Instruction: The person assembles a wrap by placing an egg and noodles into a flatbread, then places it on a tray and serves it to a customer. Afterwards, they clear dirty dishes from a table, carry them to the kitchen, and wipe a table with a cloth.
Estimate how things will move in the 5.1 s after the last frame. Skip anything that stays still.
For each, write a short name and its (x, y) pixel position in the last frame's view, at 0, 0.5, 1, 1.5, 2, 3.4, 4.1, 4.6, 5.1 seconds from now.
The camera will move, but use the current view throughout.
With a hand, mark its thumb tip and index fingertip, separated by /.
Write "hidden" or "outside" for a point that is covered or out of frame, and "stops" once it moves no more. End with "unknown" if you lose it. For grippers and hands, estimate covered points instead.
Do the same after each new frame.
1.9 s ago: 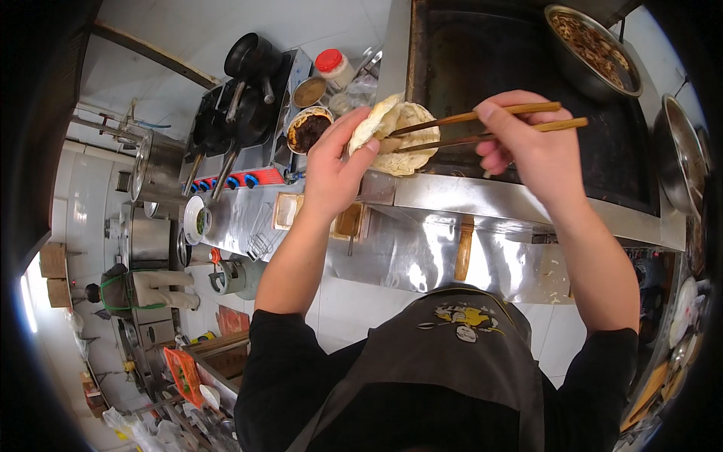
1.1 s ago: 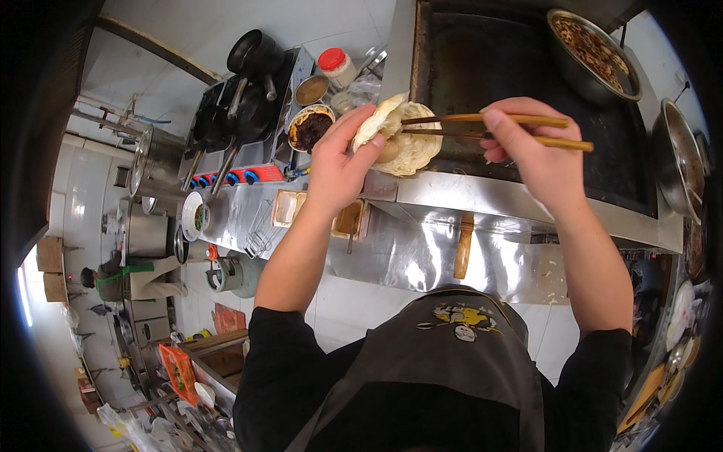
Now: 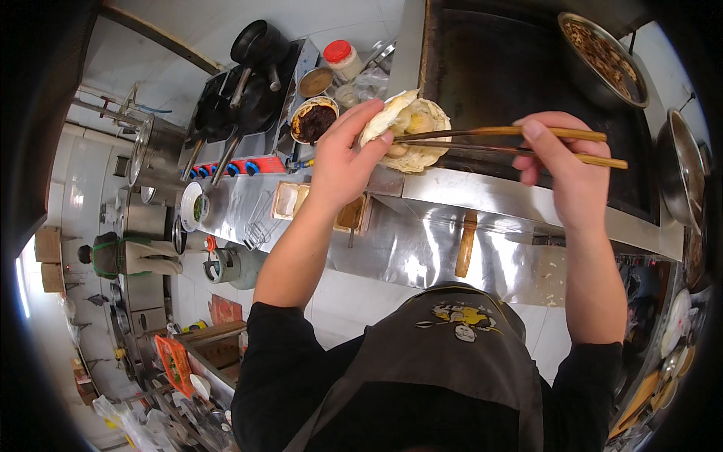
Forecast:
pair of long wooden chopsticks: (508, 140) (491, 141) (481, 138) (518, 122) (560, 96) (663, 74) (638, 50) (646, 63) (629, 67)
clump of braised noodles: hidden hidden hidden hidden hidden (629, 74) (629, 74) (629, 74) (615, 70)
right hand: (528, 122)/(521, 124) (503, 128)/(495, 132) (497, 121)/(495, 134) (532, 108)/(526, 108) (597, 86)/(586, 82) unknown

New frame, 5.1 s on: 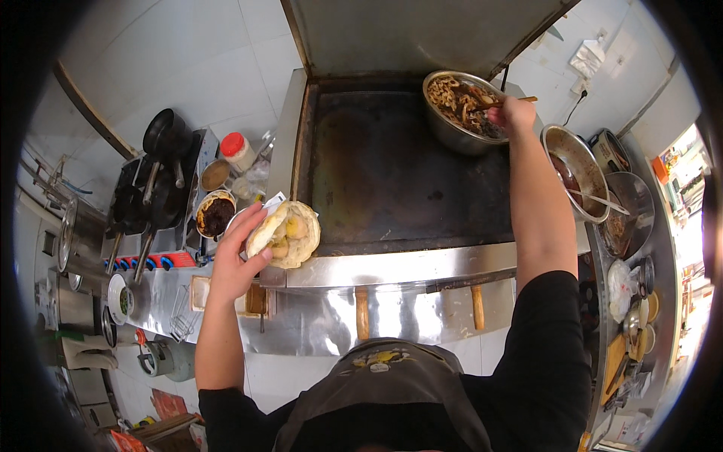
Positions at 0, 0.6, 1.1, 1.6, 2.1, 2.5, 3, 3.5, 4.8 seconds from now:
flatbread in paper sleeve: (285, 234) (285, 234) (285, 233) (283, 233) (275, 237) (272, 227) (259, 214) (342, 110) (398, 111)
pair of long wooden chopsticks: (500, 104) (526, 97) (495, 89) (537, 81) (552, 70) (545, 77) (547, 83) (556, 84) (488, 86)
braised egg: (288, 235) (288, 236) (288, 236) (287, 235) (279, 239) (278, 229) (264, 220) (349, 116) hidden
clump of braised noodles: (479, 116) (479, 116) (480, 118) (482, 103) (492, 82) (487, 89) (489, 96) (499, 95) (437, 119)
left hand: (269, 253)/(265, 213) (269, 253)/(265, 214) (271, 254)/(265, 212) (270, 253)/(265, 208) (257, 253)/(254, 209) (251, 236)/(253, 207) (226, 216)/(239, 202) (314, 103)/(326, 98) (339, 83)/(358, 91)
right hand: (504, 100)/(499, 103) (531, 85)/(532, 95) (504, 71)/(508, 87) (553, 72)/(550, 78) (568, 66)/(565, 70) (566, 75)/(562, 77) (568, 80)/(564, 84) (573, 82)/(569, 86) (498, 72)/(494, 73)

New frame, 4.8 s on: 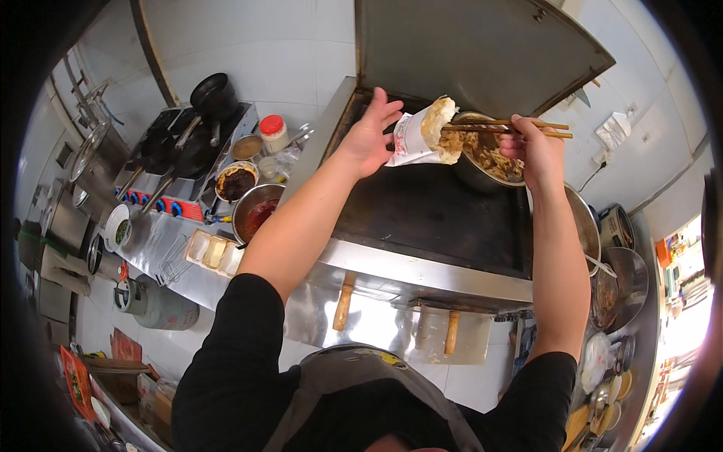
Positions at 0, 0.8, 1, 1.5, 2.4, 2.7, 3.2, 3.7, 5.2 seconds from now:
flatbread in paper sleeve: (426, 133) (312, 191) (306, 205) (320, 213) (307, 221) (323, 221) (411, 162) (452, 144) (394, 200)
pair of long wooden chopsticks: (505, 129) (407, 184) (411, 209) (430, 194) (525, 148) (560, 130) (573, 135) (576, 135) (505, 155)
clump of braised noodles: (452, 140) (317, 173) (313, 181) (331, 208) (308, 221) (325, 222) hidden hidden (409, 193)
small clump of braised noodles: hidden hidden hidden hidden (493, 159) (507, 139) (519, 130) (517, 118) (409, 181)
left hand: (384, 95)/(397, 108) (278, 198)/(302, 180) (283, 215)/(297, 189) (295, 223)/(310, 198) (270, 220)/(297, 202) (285, 218)/(314, 201) (390, 149)/(402, 145) (443, 132)/(448, 132) (365, 197)/(382, 180)
right hand: (516, 118)/(513, 120) (401, 168)/(400, 169) (399, 199)/(396, 194) (451, 172)/(445, 176) (537, 134)/(535, 146) (566, 123)/(565, 127) (583, 132)/(581, 135) (586, 135)/(581, 136) (503, 164)/(503, 150)

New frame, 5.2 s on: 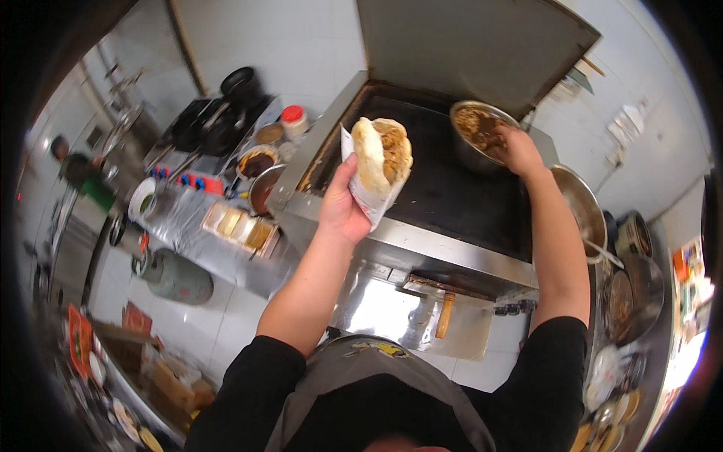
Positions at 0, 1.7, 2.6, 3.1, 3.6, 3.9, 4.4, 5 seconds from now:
flatbread in paper sleeve: (378, 162) (593, 399) (622, 271) (616, 249) (641, 269) (634, 332) (579, 439) outside
pair of long wooden chopsticks: (504, 138) (487, 151) (487, 151) (487, 151) hidden hidden hidden hidden
clump of braised noodles: (392, 156) (597, 397) (624, 265) (617, 242) (644, 267) hidden hidden hidden
small clump of braised noodles: (392, 145) (597, 400) (624, 267) (617, 244) (644, 269) hidden hidden hidden
orange plastic tray: hidden (683, 265) (683, 265) (680, 264) (668, 299) (619, 340) (580, 433) outside
left hand: (350, 155)/(370, 145) (584, 409)/(599, 388) (622, 279)/(620, 259) (619, 258)/(611, 238) (641, 272)/(641, 257) (634, 329)/(637, 331) (583, 435)/(587, 442) outside
right hand: (499, 144)/(499, 132) (586, 409)/(597, 398) (678, 292)/(673, 300) (682, 273)/(679, 274) (662, 323)/(661, 319) (611, 361)/(610, 356) (564, 441)/(565, 438) outside

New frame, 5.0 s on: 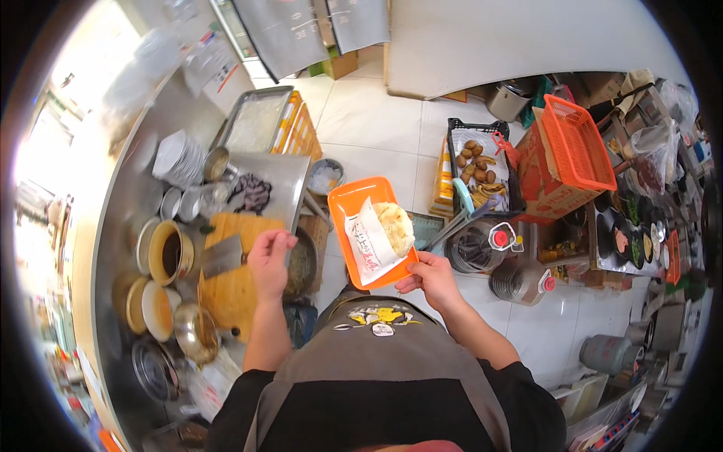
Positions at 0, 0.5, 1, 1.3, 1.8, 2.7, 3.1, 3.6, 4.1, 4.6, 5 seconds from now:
flatbread in paper sleeve: (380, 236) (369, 98) (375, 42) (342, 26) (296, 9) (223, 19) (191, 38) (154, 60) (129, 82) (108, 103) (97, 115)
orange plastic tray: (373, 232) (364, 93) (371, 40) (339, 24) (291, 9) (220, 20) (188, 38) (151, 61) (127, 83) (106, 104) (96, 116)
grey door curtain panel: (280, 32) (280, 32) (280, 32) (280, 32) (190, 35) hidden hidden hidden hidden hidden hidden
left hand: (284, 236)/(287, 233) (281, 109)/(283, 115) (314, 29)/(322, 35) (321, 1)/outside (239, 0)/(225, 1) (182, 42)/(179, 45) (181, 75)/(184, 75) (204, 109)/(205, 108) (127, 119)/(128, 119) (142, 139)/(143, 139) (108, 161)/(110, 163)
right hand: (410, 265)/(398, 260) (390, 119)/(382, 118) (395, 49)/(389, 51) (360, 27)/(355, 30) (312, 7)/(307, 10) (235, 14)/(234, 16) (200, 32)/(199, 33) (162, 53)/(161, 54) (135, 77)/(135, 77) (112, 98)/(113, 98) (101, 110)/(102, 110)

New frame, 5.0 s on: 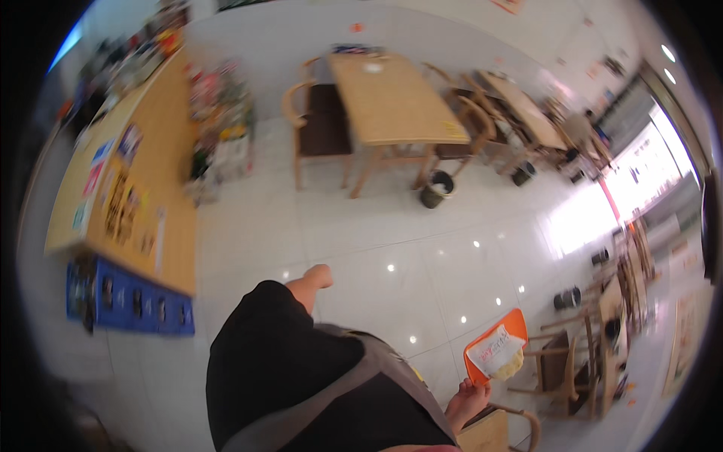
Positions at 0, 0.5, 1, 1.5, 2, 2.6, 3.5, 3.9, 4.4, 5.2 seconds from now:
flatbread in paper sleeve: (498, 353) (582, 261) (609, 216) (618, 204) (616, 190) (615, 174) (610, 151) (599, 145) (590, 139) (590, 142)
orange plastic tray: (495, 348) (582, 257) (610, 214) (618, 202) (616, 188) (615, 172) (610, 151) (599, 144) (589, 138) (590, 142)
left hand: (322, 282)/(322, 280) (411, 250)/(408, 249) (466, 215)/(465, 216) (538, 195)/(538, 196) (532, 193)/(532, 194) (602, 177)/(601, 179) (597, 162)/(597, 162) (586, 154)/(586, 155) (575, 147)/(576, 147) (594, 176)/(593, 175)
right hand: (482, 381)/(487, 379) (552, 299)/(552, 300) (584, 249)/(584, 250) (599, 229)/(599, 231) (606, 211)/(606, 213) (607, 191)/(607, 193) (606, 174)/(605, 175) (606, 175)/(608, 176) (600, 178)/(602, 178) (593, 194)/(592, 191)

